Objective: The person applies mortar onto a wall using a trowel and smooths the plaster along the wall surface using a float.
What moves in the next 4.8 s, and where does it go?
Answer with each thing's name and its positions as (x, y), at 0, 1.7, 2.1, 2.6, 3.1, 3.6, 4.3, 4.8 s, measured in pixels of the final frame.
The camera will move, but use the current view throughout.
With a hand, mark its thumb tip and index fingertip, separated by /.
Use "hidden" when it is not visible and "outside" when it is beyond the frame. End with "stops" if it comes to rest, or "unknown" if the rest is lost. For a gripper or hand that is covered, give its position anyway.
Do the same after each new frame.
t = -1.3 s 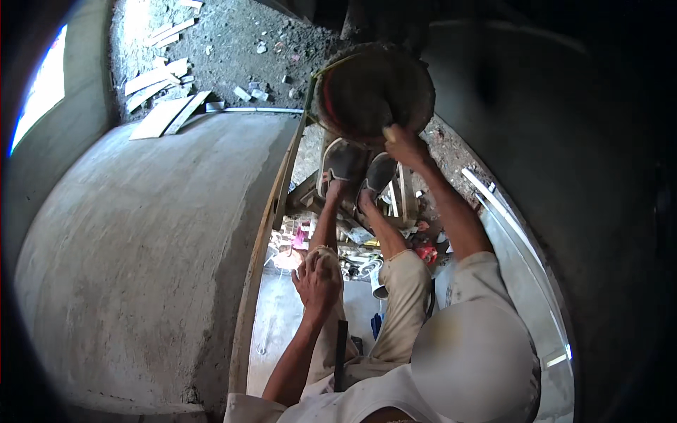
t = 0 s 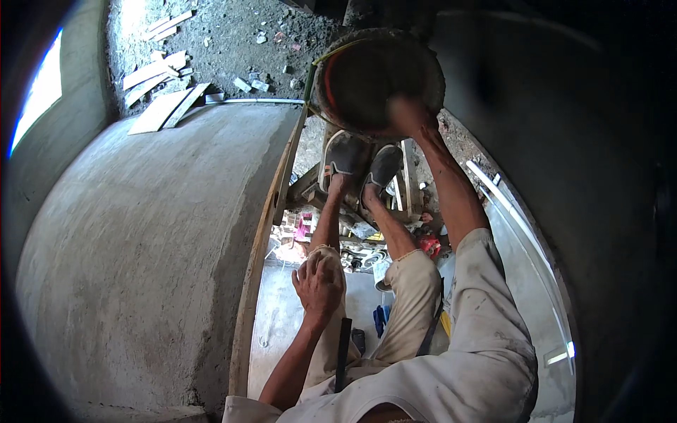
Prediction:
pointed steel trowel with wooden handle: (389, 85) hidden (526, 169) (415, 82) (478, 166) hidden (459, 125) (373, 92)
left hand: (335, 268)/(328, 256) (313, 295)/(302, 257) (334, 280)/(315, 248) (341, 280)/(323, 260) (323, 285)/(312, 254) (305, 278)/(302, 247) (332, 274)/(316, 247) (331, 281)/(310, 261)

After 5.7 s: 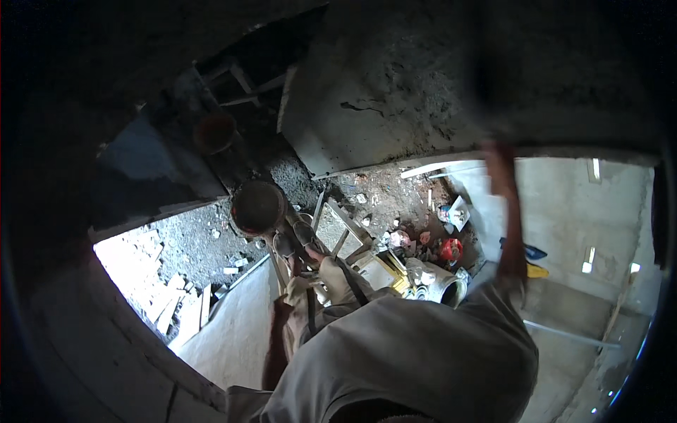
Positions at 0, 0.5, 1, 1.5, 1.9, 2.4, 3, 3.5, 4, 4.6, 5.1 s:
pointed steel trowel with wooden handle: (491, 111) (311, 186) (262, 206) (251, 221) (280, 210) (487, 88) (266, 197) (260, 217) (266, 227) (538, 136) (272, 199)
left hand: (290, 305)/(281, 293) (319, 312)/(303, 299) (310, 302)/(296, 303) (317, 308)/(298, 298) (305, 300)/(285, 287) (307, 299)/(290, 285) (315, 304)/(296, 300) (320, 300)/(301, 297) (305, 309)/(285, 294) (308, 303)/(289, 288) (317, 307)/(296, 301)
right hand: (478, 152)/(476, 152) (335, 201)/(334, 193) (273, 214)/(271, 209) (282, 222)/(275, 211) (345, 222)/(331, 205) (509, 139)/(519, 117) (281, 205)/(279, 200) (280, 219)/(279, 213) (331, 234)/(323, 215) (529, 167)/(535, 150) (289, 206)/(287, 201)

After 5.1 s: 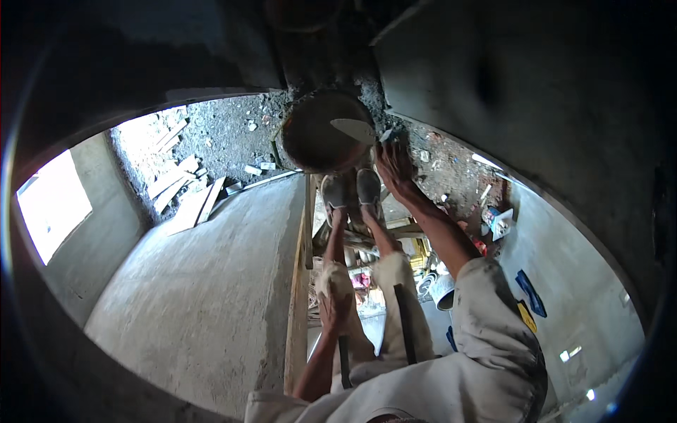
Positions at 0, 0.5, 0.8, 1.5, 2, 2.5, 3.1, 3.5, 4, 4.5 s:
pointed steel trowel with wooden handle: (358, 131) (356, 128) (320, 160) hidden (369, 133) (335, 132) (343, 122) hidden (352, 130) (324, 142)
left hand: (348, 296)/(326, 278) (353, 293)/(331, 280) (350, 293)/(328, 272) (346, 283)/(328, 258) (348, 286)/(329, 270) (358, 280)/(342, 269) (344, 288)/(327, 266) (348, 292)/(334, 268) (341, 284)/(328, 275) (343, 285)/(332, 276)
right hand: (379, 154)/(379, 145) (348, 154)/(349, 147) (371, 187)/(369, 163) unknown

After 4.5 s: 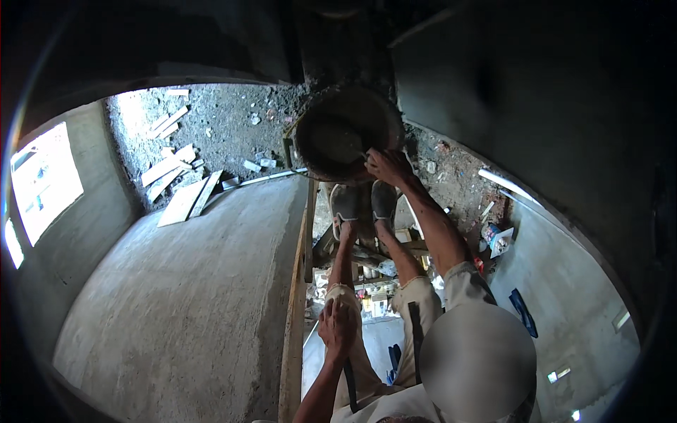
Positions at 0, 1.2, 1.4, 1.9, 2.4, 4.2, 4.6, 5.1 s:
pointed steel trowel with wooden handle: (344, 145) (551, 169) (389, 146) (352, 142) (367, 269) (341, 144) (391, 244) hidden
left hand: (351, 309)/(340, 298) (345, 319)/(335, 295) (357, 309)/(336, 293) (357, 312)/(340, 300) (353, 316)/(336, 288) (364, 319)/(338, 302) (356, 324)/(337, 296) (330, 310)/(298, 271)
right hand: (366, 162)/(369, 151) (535, 226)/(547, 204) (422, 182)/(420, 166) (370, 155)/(368, 150) (465, 285)/(473, 252) (368, 157)/(370, 151) (465, 265)/(470, 228) unknown

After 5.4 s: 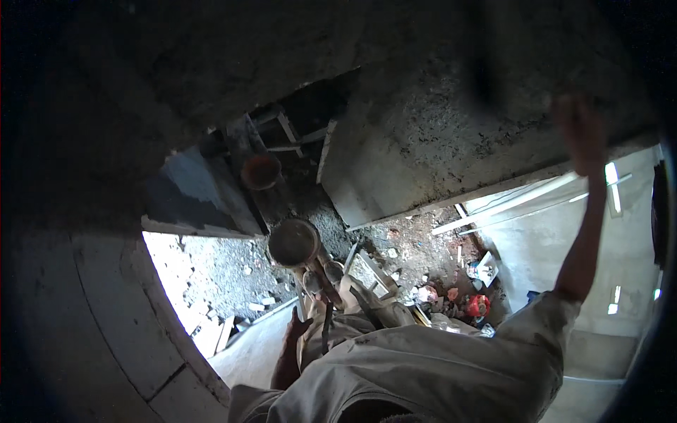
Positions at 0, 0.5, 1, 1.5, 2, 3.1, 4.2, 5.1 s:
pointed steel trowel with wooden handle: (540, 79) (312, 245) (298, 259) (281, 264) (447, 93) (299, 236) stops
left hand: (312, 320)/(292, 305) (342, 345)/(324, 335) (337, 330)/(318, 328) (343, 345)/(324, 334) (326, 318)/(304, 304) (294, 343)/(272, 334) (440, 222)/(450, 204) unknown
right hand: (544, 105)/(547, 105) (324, 246)/(322, 239) (312, 248)/(312, 243) (316, 246)/(310, 235) (451, 114)/(453, 118) (340, 256)/(339, 243) (353, 348)/(366, 347) (334, 333)/(339, 338)

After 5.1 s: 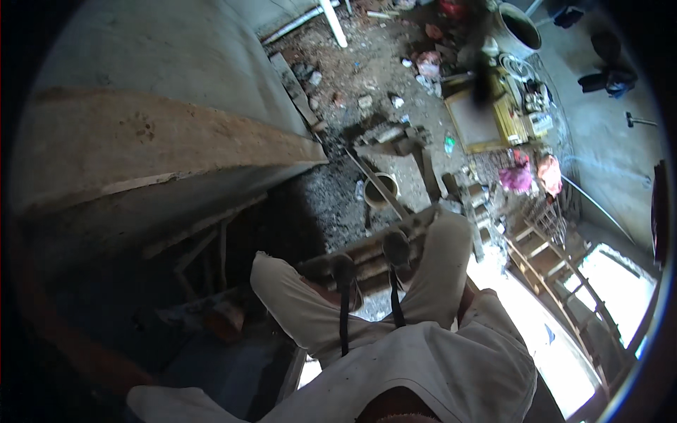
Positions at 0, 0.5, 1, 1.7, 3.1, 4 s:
rectangular plastering float: hidden hidden (495, 96) hidden (164, 203) (96, 238)
right hand: (457, 263)/(467, 251) (447, 273)/(456, 261) (479, 160)/(505, 132) unknown

